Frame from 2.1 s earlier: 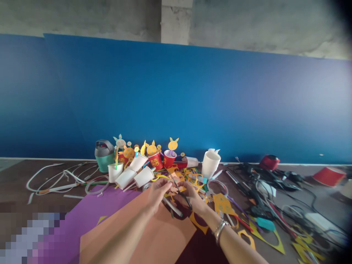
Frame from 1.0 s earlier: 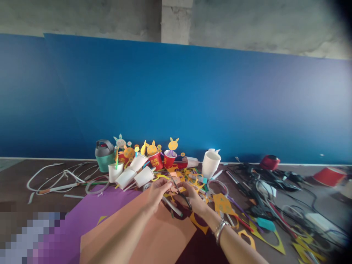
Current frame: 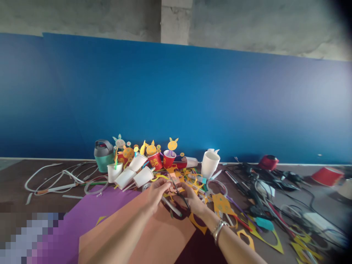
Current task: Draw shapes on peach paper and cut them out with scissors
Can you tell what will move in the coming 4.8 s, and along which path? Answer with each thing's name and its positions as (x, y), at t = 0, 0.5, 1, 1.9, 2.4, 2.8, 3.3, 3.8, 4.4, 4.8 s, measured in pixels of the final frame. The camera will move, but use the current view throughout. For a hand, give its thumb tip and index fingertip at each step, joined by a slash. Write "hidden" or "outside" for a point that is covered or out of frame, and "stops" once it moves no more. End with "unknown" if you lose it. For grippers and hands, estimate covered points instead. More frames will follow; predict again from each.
black-handled scissors: (179, 194) (179, 194) (179, 194) (193, 184) (183, 183) (183, 189) (185, 189) (185, 188) (179, 194) (179, 194)
left hand: (171, 183)/(169, 188) (170, 183)/(168, 187) (171, 183)/(168, 187) (171, 182)/(168, 190) (175, 184)/(174, 188) (176, 187)/(174, 189) (176, 186)/(175, 190) (176, 186)/(174, 190) (171, 183)/(168, 187) (170, 184)/(168, 187)
right hand: (173, 198)/(175, 191) (173, 198)/(175, 190) (173, 198)/(175, 191) (197, 186)/(199, 181) (185, 188)/(183, 179) (177, 191)/(179, 184) (177, 188)/(181, 182) (177, 189)/(181, 181) (172, 197)/(171, 195) (172, 198)/(172, 196)

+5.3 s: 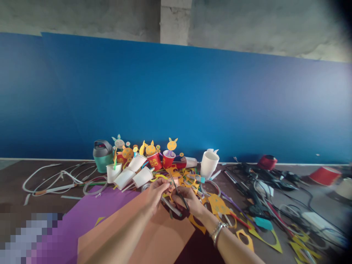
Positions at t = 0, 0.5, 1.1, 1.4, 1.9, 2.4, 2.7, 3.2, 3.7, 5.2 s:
black-handled scissors: (179, 194) (179, 194) (179, 194) (179, 194) (179, 194) (182, 190) (178, 189) (180, 192) (186, 183) (183, 189)
small peach paper piece with drawn shapes: (173, 186) (173, 185) (173, 185) (173, 185) (174, 185) (173, 185) (172, 185) (173, 184) (176, 184) (170, 193)
tiny peach paper cutout: hidden hidden hidden hidden (167, 184) (165, 187) (163, 194) hidden hidden hidden
left hand: (170, 184)/(167, 187) (170, 183)/(167, 187) (170, 183)/(167, 187) (170, 183)/(167, 186) (170, 183)/(167, 186) (168, 188)/(167, 190) (163, 195)/(164, 196) (162, 192)/(166, 191) (163, 194)/(167, 195) (171, 191)/(169, 194)
right hand: (172, 197)/(174, 201) (172, 196)/(175, 201) (171, 197)/(175, 201) (171, 196)/(176, 201) (173, 199)/(177, 202) (179, 192)/(177, 190) (180, 193)/(177, 192) (178, 196)/(173, 188) (187, 189)/(184, 183) (179, 189)/(178, 181)

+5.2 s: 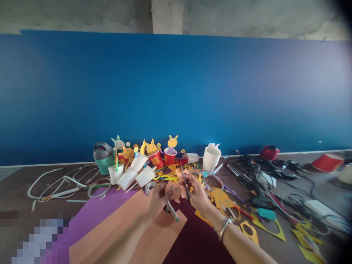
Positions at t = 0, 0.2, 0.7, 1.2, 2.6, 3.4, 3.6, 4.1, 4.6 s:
black-handled scissors: (186, 186) (186, 186) (180, 196) (180, 195) stops
small peach paper piece with drawn shapes: (173, 191) (163, 179) (166, 182) stops
left hand: (174, 189)/(173, 192) (165, 182)/(166, 180) (170, 185)/(171, 184) stops
right hand: (182, 187)/(180, 179) (178, 188)/(178, 182) (171, 199)/(172, 198) (172, 198)/(174, 200) stops

